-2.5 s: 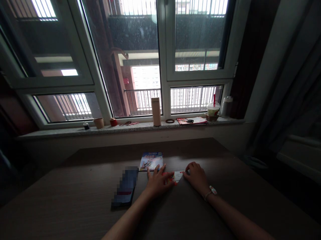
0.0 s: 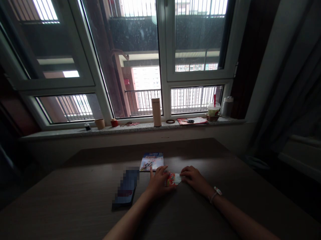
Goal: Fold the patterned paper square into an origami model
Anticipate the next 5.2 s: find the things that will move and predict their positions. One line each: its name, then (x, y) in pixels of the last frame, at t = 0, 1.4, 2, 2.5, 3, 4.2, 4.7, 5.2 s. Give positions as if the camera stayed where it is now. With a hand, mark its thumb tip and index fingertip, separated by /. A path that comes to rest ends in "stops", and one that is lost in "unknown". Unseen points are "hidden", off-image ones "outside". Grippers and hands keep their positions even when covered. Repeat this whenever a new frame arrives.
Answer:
red and white patterned origami paper: (175, 179) (176, 175) (177, 176) (179, 175) (177, 174) (179, 171) stops
left hand: (175, 190)/(172, 176) (167, 179)/(171, 167) (173, 184)/(176, 180) (174, 185)/(177, 177) (174, 185)/(176, 176) (176, 187)/(177, 177) stops
right hand: (182, 178)/(179, 177) (184, 175)/(181, 170) (183, 176)/(180, 173) (184, 176)/(180, 176) (184, 177)/(180, 178) (186, 177)/(184, 177) (191, 173)/(191, 176) (191, 173)/(191, 175)

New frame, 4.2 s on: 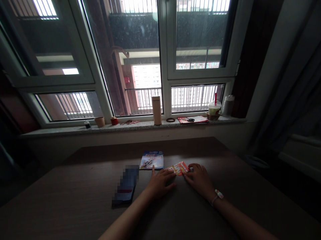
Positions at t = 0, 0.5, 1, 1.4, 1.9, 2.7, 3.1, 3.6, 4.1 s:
left hand: (176, 185)/(177, 175) (176, 185)/(177, 175) (176, 185)/(177, 175) (174, 184)/(176, 177) (174, 185)/(177, 179) (174, 184)/(177, 178) (175, 184)/(178, 178) (177, 180)/(178, 174) (177, 178)/(178, 172)
right hand: (185, 175)/(183, 175) (191, 171)/(191, 174) (191, 171)/(191, 174) (189, 175)/(189, 176) (187, 174)/(185, 175) (184, 174)/(179, 172) stops

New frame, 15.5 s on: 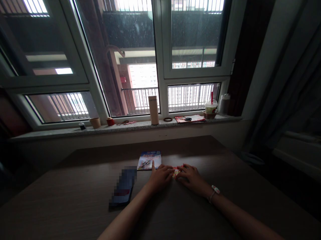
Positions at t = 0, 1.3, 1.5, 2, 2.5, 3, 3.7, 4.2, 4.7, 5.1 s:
right hand: (180, 180)/(176, 179) (179, 179)/(177, 179) (179, 179)/(177, 178) (180, 179)/(177, 178) (181, 179)/(178, 178) (181, 176)/(179, 175) (186, 168)/(184, 167) (187, 167)/(185, 166) (185, 167)/(183, 164) (184, 166)/(184, 168)

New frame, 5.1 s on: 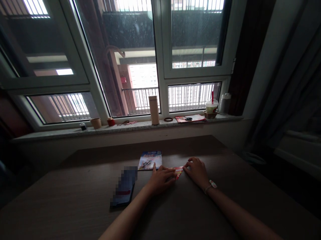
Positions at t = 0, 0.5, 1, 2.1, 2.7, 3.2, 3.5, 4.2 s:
right hand: (185, 166)/(185, 168) (181, 173)/(185, 168) (179, 176)/(185, 169) (179, 176)/(185, 168) (181, 175)/(185, 168) (181, 174)/(184, 168) (183, 172)/(185, 168) (184, 171)/(186, 169)

